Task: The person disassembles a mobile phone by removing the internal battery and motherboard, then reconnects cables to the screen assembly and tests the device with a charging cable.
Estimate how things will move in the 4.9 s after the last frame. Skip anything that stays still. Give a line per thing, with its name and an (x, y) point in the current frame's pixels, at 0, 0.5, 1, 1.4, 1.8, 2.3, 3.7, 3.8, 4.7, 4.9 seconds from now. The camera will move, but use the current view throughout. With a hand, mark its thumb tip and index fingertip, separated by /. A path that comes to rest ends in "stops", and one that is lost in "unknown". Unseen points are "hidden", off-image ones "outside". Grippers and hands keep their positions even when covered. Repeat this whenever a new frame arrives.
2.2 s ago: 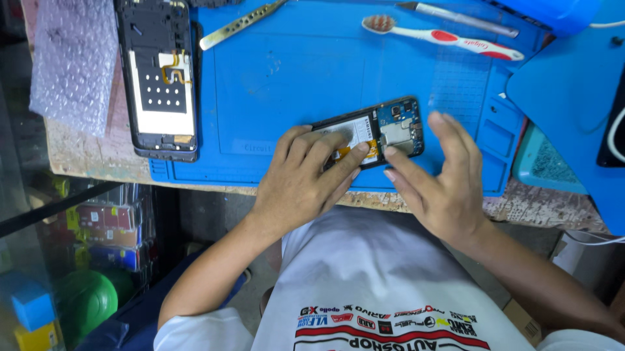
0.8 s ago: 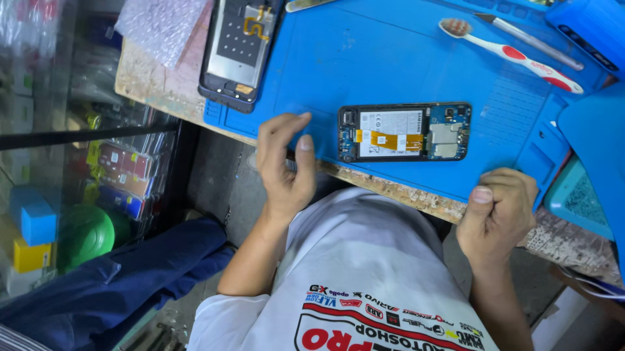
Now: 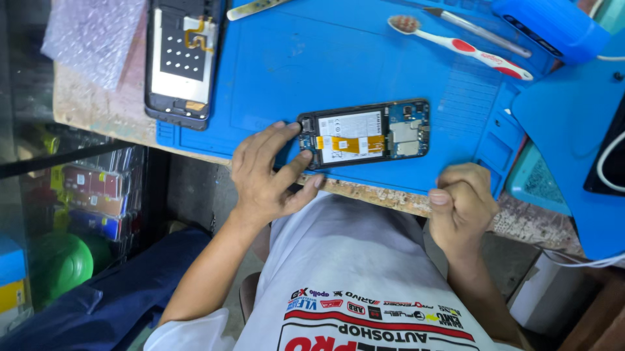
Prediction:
opened phone with cracked black screen: (363, 135) (366, 131) (375, 138) (396, 152) (366, 167) (288, 158) (298, 141) (298, 136) (305, 124) outside
left hand: (321, 173)/(306, 156) (320, 170)/(307, 152) (330, 172)/(327, 104) (355, 177)/(353, 170) (364, 230)/(395, 158) (342, 213)/(335, 152) (352, 187)/(339, 136) (353, 181)/(340, 133) (364, 166)/(352, 127) outside
right hand: (431, 184)/(440, 190) (405, 169)/(416, 146) (404, 174)/(433, 137) (435, 195)/(463, 157) (395, 202)/(374, 193) (458, 166)/(446, 155) outside outside outside outside

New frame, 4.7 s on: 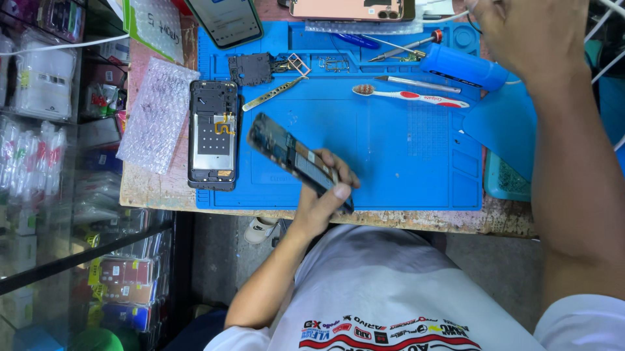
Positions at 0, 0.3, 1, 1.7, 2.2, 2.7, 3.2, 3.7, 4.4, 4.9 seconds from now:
opened phone with cracked black screen: (298, 161) (353, 44) (367, 24) (292, 125) (285, 149) (287, 144) (281, 148) (280, 151) (328, 143) (377, 128)
white charging cable: (601, 24) (606, 28) (505, 67) (505, 67) (469, 89) (468, 105) (479, 101) (484, 95) (500, 56) (468, 57)
left hand: (347, 185)/(335, 161) (385, 55)/(385, 62) outside/(376, 17) (324, 135)/(333, 136) (312, 155)/(319, 143) (295, 151)/(316, 142) (297, 156)/(315, 143) (310, 162)/(313, 147) (390, 163)/(350, 144) (379, 172)/(370, 152)
right hand: (489, 8)/(501, 16) (482, 25)/(487, 29) (548, 73)/(544, 74) (402, 54)/(427, 39) (398, 179)/(400, 154) (368, 184)/(367, 177) (357, 180)/(355, 164) (357, 185)/(353, 169) (380, 197)/(392, 163) (398, 165)/(387, 156)

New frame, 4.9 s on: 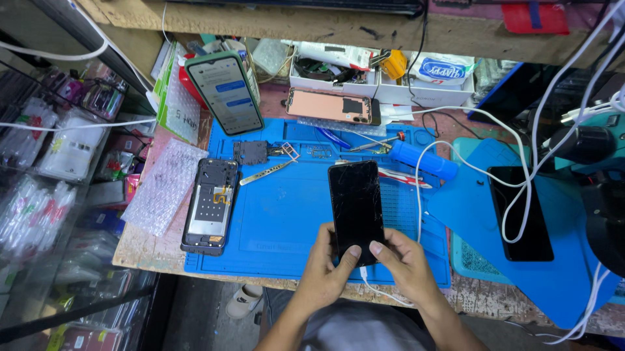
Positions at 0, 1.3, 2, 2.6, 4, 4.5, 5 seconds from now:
opened phone with cracked black screen: (356, 213) (345, 200) (301, 202) (295, 204) (329, 208) (318, 207) (318, 206)
white charging cable: (420, 171) (420, 171) (422, 154) (426, 164) (418, 182) (416, 182) (418, 190)
left hand: (357, 248)/(350, 231) (344, 236)/(337, 225) (330, 221)/(318, 199) (326, 219)/(311, 197) (346, 235)/(342, 216) (341, 229)/(334, 208) (342, 229)/(335, 212)
right hand: (374, 245)/(366, 237) (363, 236)/(365, 237) (357, 242)/(375, 219) (348, 241)/(355, 232) (352, 263)/(373, 231) (353, 260)/(382, 218) (348, 275)/(376, 228)

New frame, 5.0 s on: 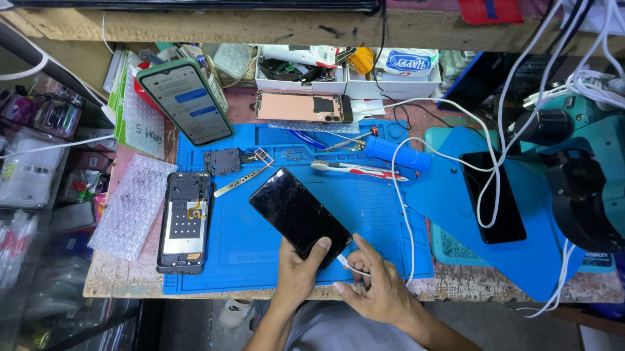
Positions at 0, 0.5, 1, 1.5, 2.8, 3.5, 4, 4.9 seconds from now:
opened phone with cracked black screen: (300, 217) (299, 216) (298, 216) (297, 216) (291, 218) (293, 218) (289, 220) (294, 205)
left hand: (326, 239)/(318, 221) (325, 238)/(316, 222) (324, 238)/(315, 222) (323, 238)/(313, 224) (319, 237)/(308, 219) (321, 238)/(311, 222) (318, 239)/(307, 221) (317, 228)/(308, 207)
right hand: (338, 285)/(361, 233) (336, 282)/(358, 232) (335, 280)/(358, 230) (335, 279)/(357, 230) (351, 299)/(395, 245) (342, 271)/(348, 254) (345, 273)/(359, 240) (352, 255)/(343, 256)

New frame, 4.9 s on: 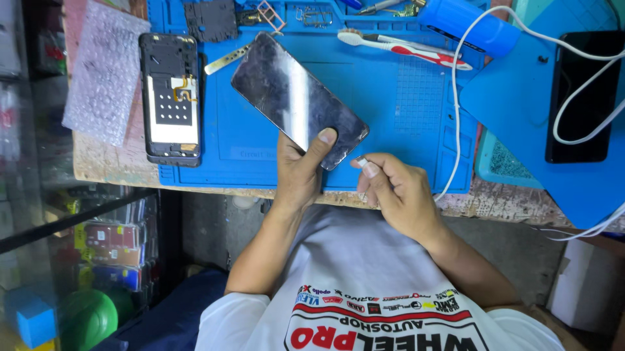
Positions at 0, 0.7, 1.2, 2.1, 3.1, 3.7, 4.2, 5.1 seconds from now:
opened phone with cracked black screen: (299, 100) (386, 110) (317, 115) (358, 123) (371, 117) (373, 115) stops
white charging cable: (456, 98) (432, 199) (466, 101) (427, 63) stops
left hand: (329, 133)/(317, 104) (407, 153)/(404, 124) (348, 155)/(337, 118) (356, 180)/(337, 135) (154, 11)/outside (156, 11)/outside (154, 3)/outside (150, 7)/outside
right hand: (368, 166)/(357, 165) (430, 172)/(420, 177) (379, 163)/(371, 165) (381, 153)/(377, 141) (387, 151)/(383, 138) (387, 149)/(384, 138) (386, 147)/(384, 134) (383, 149)/(381, 132)

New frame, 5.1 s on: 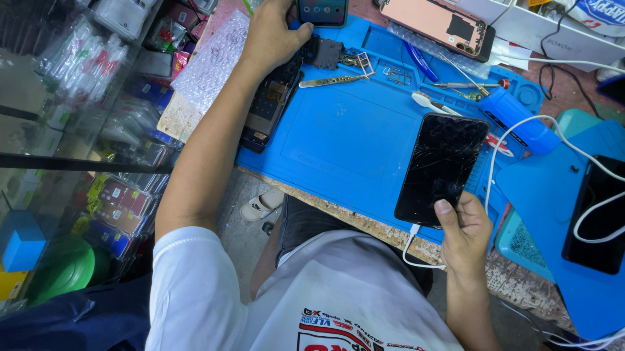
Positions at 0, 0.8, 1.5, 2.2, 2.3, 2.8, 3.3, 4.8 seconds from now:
opened phone with cracked black screen: (440, 172) (439, 172) (426, 175) (430, 174) (431, 177) (444, 180) (440, 177) (443, 174)
left hand: (308, 26)/(298, 8) outside (294, 20)/outside (407, 198)/(405, 157) (406, 198)/(407, 159) (413, 203)/(415, 166) (332, 94)/(316, 55) (267, 47)/(257, 15)

